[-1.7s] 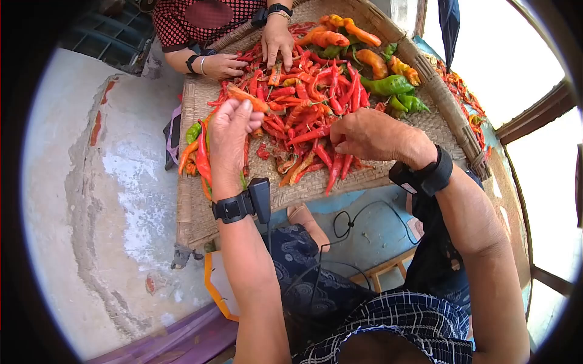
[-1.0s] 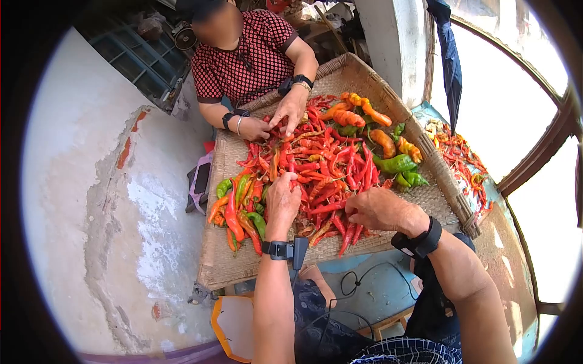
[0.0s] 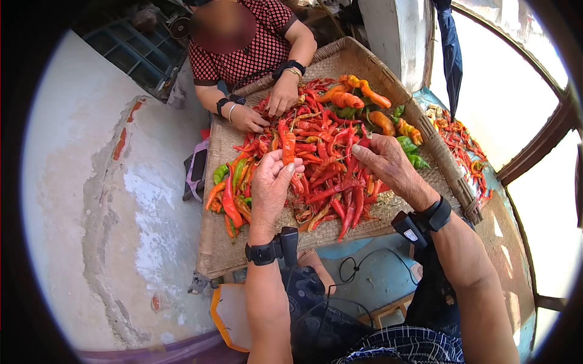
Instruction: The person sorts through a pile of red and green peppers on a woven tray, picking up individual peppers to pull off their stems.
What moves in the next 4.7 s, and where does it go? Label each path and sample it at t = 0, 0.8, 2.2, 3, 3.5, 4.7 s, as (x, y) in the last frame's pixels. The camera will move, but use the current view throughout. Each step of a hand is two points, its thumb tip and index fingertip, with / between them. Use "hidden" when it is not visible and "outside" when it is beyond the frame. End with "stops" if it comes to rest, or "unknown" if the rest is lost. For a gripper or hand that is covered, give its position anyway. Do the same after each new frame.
plump red-orange pepper: (288, 147) (278, 127) (281, 138) hidden hidden hidden
thin orange-red pepper: hidden hidden (331, 166) (279, 127) (275, 132) hidden
left hand: (293, 163)/(289, 150) (272, 138)/(258, 130) (326, 173)/(321, 165) (276, 143)/(262, 135) (328, 191)/(322, 188) (286, 148)/(277, 139)
right hand: (353, 148)/(362, 161) (342, 169)/(362, 173) (344, 173)/(345, 170) (345, 169)/(346, 161) (351, 158)/(352, 152) (348, 164)/(350, 160)

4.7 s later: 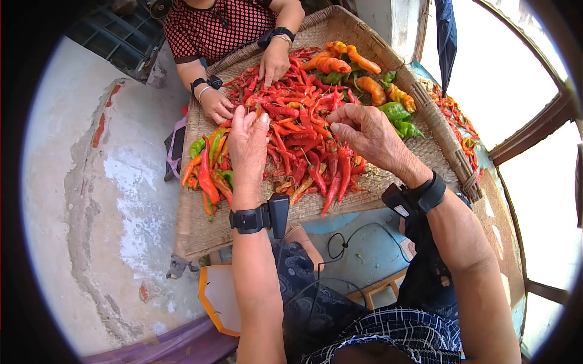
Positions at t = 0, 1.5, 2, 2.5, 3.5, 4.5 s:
slim red pepper: hidden hidden (292, 141) (267, 107) hidden hidden
left hand: (264, 113)/(255, 105) (288, 145)/(285, 146) (291, 146)/(290, 127) (275, 118)/(277, 116) (295, 135)/(290, 127) (228, 131)/(221, 128)
right hand: (334, 129)/(336, 125) (334, 138)/(335, 135) (330, 139)/(332, 135) (335, 136)/(337, 131) (336, 138)/(336, 132) (333, 147)/(334, 143)

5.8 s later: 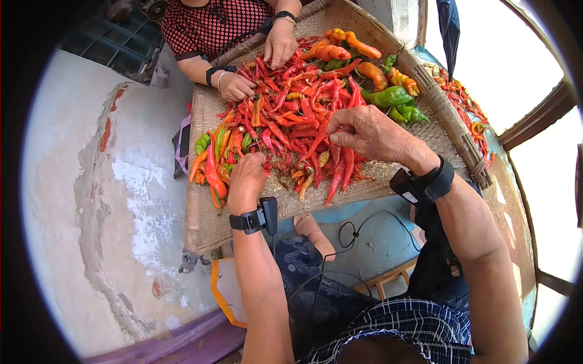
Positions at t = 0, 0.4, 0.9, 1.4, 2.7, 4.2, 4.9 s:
curved red pepper: hidden hidden hidden (253, 92) (247, 105) hidden hidden
left hand: (257, 166)/(261, 160) (282, 160)/(284, 154) (323, 141)/(313, 135) (271, 120)/(263, 104) (294, 124)/(294, 115) (283, 109)/(278, 99) (331, 122)/(326, 121)
right hand: (336, 140)/(336, 134) (338, 124)/(338, 118) (340, 116)/(342, 111) (343, 115)/(344, 112) (324, 138)/(340, 133) (332, 110)/(347, 118) (336, 96)/(339, 111)

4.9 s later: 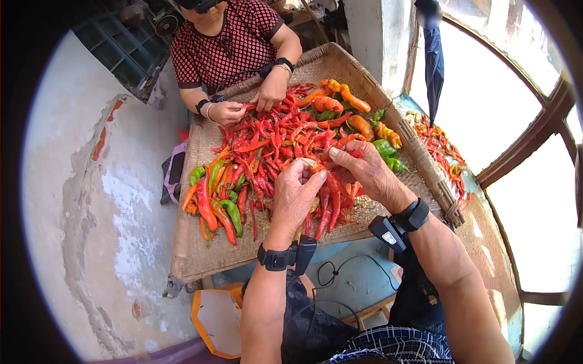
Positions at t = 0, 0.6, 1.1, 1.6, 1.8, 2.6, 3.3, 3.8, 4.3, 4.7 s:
pointed red pepper: (351, 153) (347, 162) (331, 151) (328, 149) (327, 149) hidden hidden hidden hidden hidden
small orange-red pepper: hidden hidden hidden (296, 173) (281, 130) hidden hidden hidden hidden hidden
small shriveled orange pepper: hidden hidden hidden hidden hidden hidden (286, 186) (303, 187) hidden hidden
left hand: (325, 172)/(320, 170) (327, 178)/(327, 168) (279, 173)/(271, 167) (296, 179)/(296, 169) (281, 159)/(270, 143) (261, 181)/(254, 170) (290, 191)/(291, 191) (304, 196)/(303, 186) (260, 156)/(259, 147) (318, 204)/(308, 190)
right hand: (331, 149)/(332, 162) (323, 164)/(332, 174) (332, 163)/(328, 150) (331, 160)/(332, 163) (331, 160)/(332, 165) (326, 164)/(323, 167) (322, 175)/(323, 178) (327, 174)/(325, 175) stops

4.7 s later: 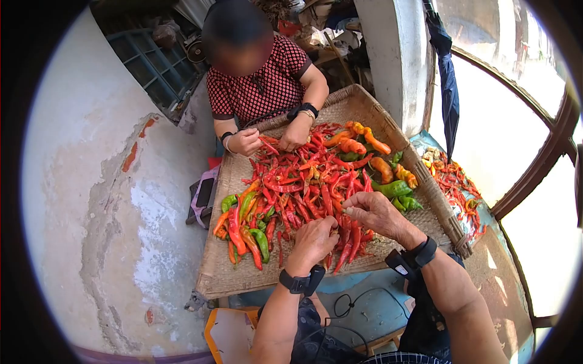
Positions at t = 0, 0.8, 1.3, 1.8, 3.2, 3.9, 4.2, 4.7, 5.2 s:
short red pepper: hidden (337, 215) (294, 178) hidden hidden hidden hidden hidden hidden
tapered red pepper: hidden hidden hidden hidden (324, 197) (302, 175) hidden hidden hidden
brownish yellow pepper: hidden hidden hidden hidden hidden hidden hidden (335, 204) (350, 205)
left hand: (340, 236)/(332, 223) (349, 217)/(345, 205) (299, 183)/(286, 167) (346, 211)/(343, 201) (328, 206)/(318, 205) (294, 178)/(285, 174) (331, 185)/(313, 163) (334, 210)/(334, 195) (335, 225)/(348, 209)
right hand: (348, 212)/(347, 207) (341, 210)/(343, 204) (358, 192)/(360, 200) (350, 195)/(353, 205) (357, 185)/(358, 194) (361, 186)/(362, 195) (360, 184)/(360, 193) (363, 178)/(363, 185) (357, 202)/(361, 199)

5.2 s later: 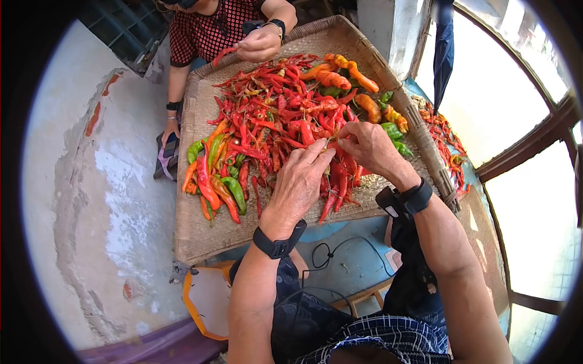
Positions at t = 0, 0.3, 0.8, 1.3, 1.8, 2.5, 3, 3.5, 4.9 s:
brownish yellow pepper: (332, 146) (324, 165) (324, 165) (324, 165) (324, 165) (324, 165) (324, 165) hidden hidden
narrow red pepper: hidden (330, 149) (324, 150) (325, 149) (324, 147) (326, 152) (324, 151) (331, 158) (336, 170)
large glossy red pepper: (307, 133) (307, 133) (307, 133) (307, 133) (306, 143) (281, 97) hidden hidden hidden
left hand: (315, 168)/(330, 150) (315, 157)/(317, 131) (253, 130)/(240, 116) (279, 130)/(273, 134) (296, 133)/(284, 127) (248, 110)/(239, 108) (328, 121)/(302, 96) (326, 131)/(321, 121) (321, 134)/(320, 126)
right hand: (340, 142)/(346, 139) (342, 145)/(345, 144) (337, 152)/(339, 150) (340, 152)/(342, 149) (341, 156)/(340, 151) (342, 150)/(344, 147) (341, 151)/(343, 149) (340, 149)/(342, 146) (333, 106)/(328, 116)

